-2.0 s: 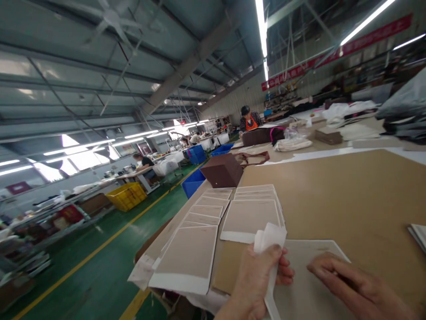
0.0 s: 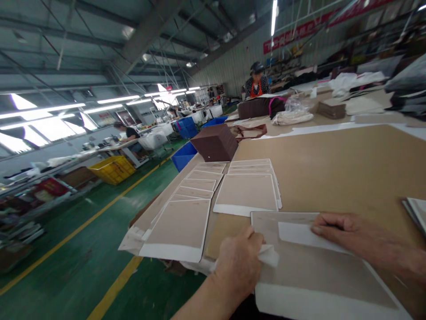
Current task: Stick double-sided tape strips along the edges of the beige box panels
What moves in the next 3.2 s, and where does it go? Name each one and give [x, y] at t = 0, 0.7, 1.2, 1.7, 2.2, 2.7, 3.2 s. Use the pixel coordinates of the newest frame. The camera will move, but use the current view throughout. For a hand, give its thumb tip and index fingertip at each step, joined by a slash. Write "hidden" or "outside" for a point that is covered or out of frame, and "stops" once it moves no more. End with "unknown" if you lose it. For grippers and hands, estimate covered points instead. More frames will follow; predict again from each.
bundle of white tape strips: [265, 256] [241, 261] [242, 260] [241, 259] [240, 258] [240, 255] [239, 253]
white tape strip: [311, 236] [284, 220] [284, 219] [284, 219] [293, 218] [291, 219] [287, 218]
left hand: [255, 256]/[263, 253] [261, 251]/[264, 247] [263, 253]/[265, 242] [262, 251]/[266, 238] [257, 250]/[265, 239] [252, 249]/[262, 240] [251, 247]/[262, 240]
right hand: [308, 227]/[317, 240] [275, 214]/[284, 219] [276, 212]/[285, 220] [275, 213]/[284, 220] [315, 214]/[319, 219] [320, 215]/[323, 216] [303, 230]/[297, 208]

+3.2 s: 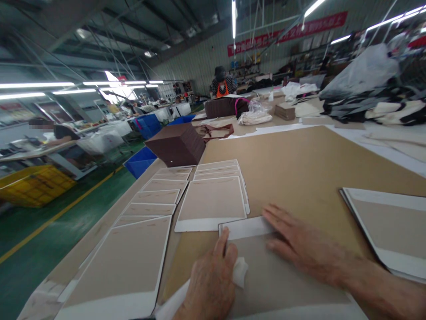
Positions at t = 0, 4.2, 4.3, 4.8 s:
bundle of white tape strips: [206, 284] [229, 269] [233, 269] [242, 272]
left hand: [221, 273]/[233, 258] [242, 251]/[244, 251] [251, 254]/[249, 249] [266, 261]/[257, 247]
right hand: [272, 240]/[264, 214] [265, 248]/[265, 252] [259, 248]/[255, 249] [267, 246]/[261, 253]

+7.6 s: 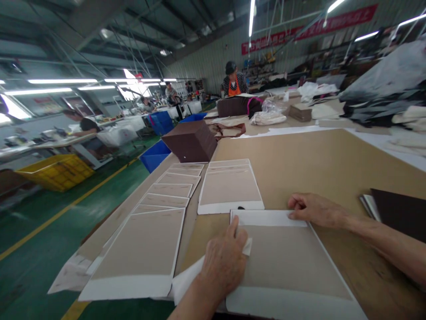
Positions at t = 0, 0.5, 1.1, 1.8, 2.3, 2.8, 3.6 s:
bundle of white tape strips: [210, 265] [207, 265] [219, 257] [217, 256] [212, 256] [206, 265] hidden
beige box panel with brown back: [283, 258] [283, 258] [283, 258] [283, 258] [283, 258] [276, 257] [285, 244]
left hand: [234, 256]/[243, 242] [233, 255]/[242, 244] [230, 256]/[241, 245] [231, 256]/[242, 245] [231, 248]/[240, 240] [234, 251]/[242, 226] unknown
right hand: [291, 216]/[291, 210] [293, 214]/[294, 208] [297, 219]/[297, 212] [297, 209]/[290, 201] [304, 248]/[309, 215] [285, 313]/[283, 261] [319, 274]/[298, 248]

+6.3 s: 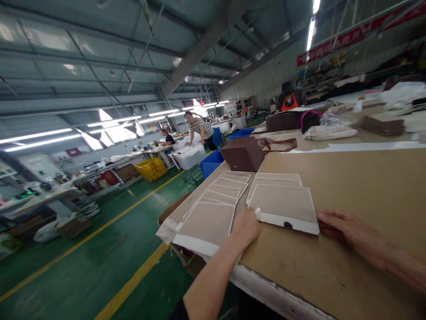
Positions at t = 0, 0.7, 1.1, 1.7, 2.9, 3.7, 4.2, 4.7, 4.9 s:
bundle of white tape strips: [255, 216] [277, 305] [297, 314] [278, 304] [272, 196] [271, 268] [290, 270] [299, 274] [295, 269]
beige box panel with dark spot: [282, 206] [301, 248] [300, 249] [307, 250] [300, 198] [314, 270] stops
left hand: [258, 220]/[253, 216] [298, 294]/[309, 278] [315, 301]/[319, 295] [282, 285]/[291, 271] [267, 195]/[271, 199] [290, 273]/[286, 265] [310, 252]/[309, 262] [319, 261]/[315, 260] [313, 258]/[306, 254]
right hand: [316, 215]/[316, 219] [352, 271]/[351, 262] [353, 274]/[354, 267] unknown

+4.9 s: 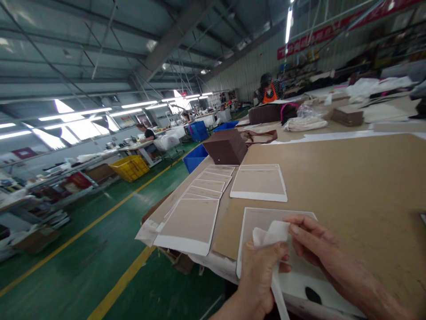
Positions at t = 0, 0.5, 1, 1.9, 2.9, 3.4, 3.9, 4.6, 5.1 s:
bundle of white tape strips: [273, 256] [276, 257] [249, 260] [241, 250] [236, 248] [236, 246] [234, 245] stops
white tape strip: [280, 238] [285, 239] [319, 249] [310, 226] [274, 214] [278, 210] [279, 216] stops
left hand: [289, 243]/[283, 240] [295, 244]/[289, 238] [257, 219]/[261, 227] [248, 243]/[255, 242] [256, 241]/[257, 233] [250, 239]/[256, 232] [248, 239]/[256, 233] [247, 238]/[255, 234] [245, 236]/[254, 232]
right hand: [289, 225]/[285, 227] [288, 223]/[297, 244] [306, 222]/[304, 224] [290, 215]/[299, 228] [264, 211]/[274, 217] [286, 206]/[288, 205] [304, 214]/[307, 213] [302, 215]/[296, 204] [311, 240]/[314, 215]

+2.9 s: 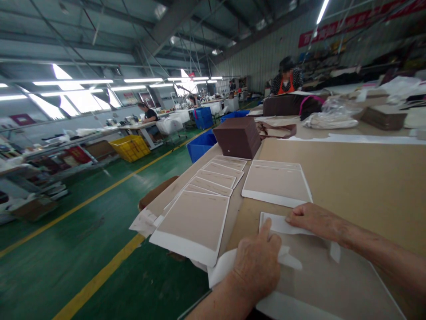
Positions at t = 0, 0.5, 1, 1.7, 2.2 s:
bundle of white tape strips: [250, 261] [249, 258] [247, 256] [246, 257] [247, 253]
white tape strip: [300, 227] [307, 222] [305, 228] stops
left hand: [275, 257]/[276, 246] [268, 253]/[275, 244] [265, 252]/[274, 246] [264, 251]/[273, 246] [261, 248]/[271, 244]
right hand: [286, 221]/[298, 229] [323, 222]/[319, 218] [339, 232]/[339, 230] [337, 233]/[326, 216] [348, 267]/[350, 234]

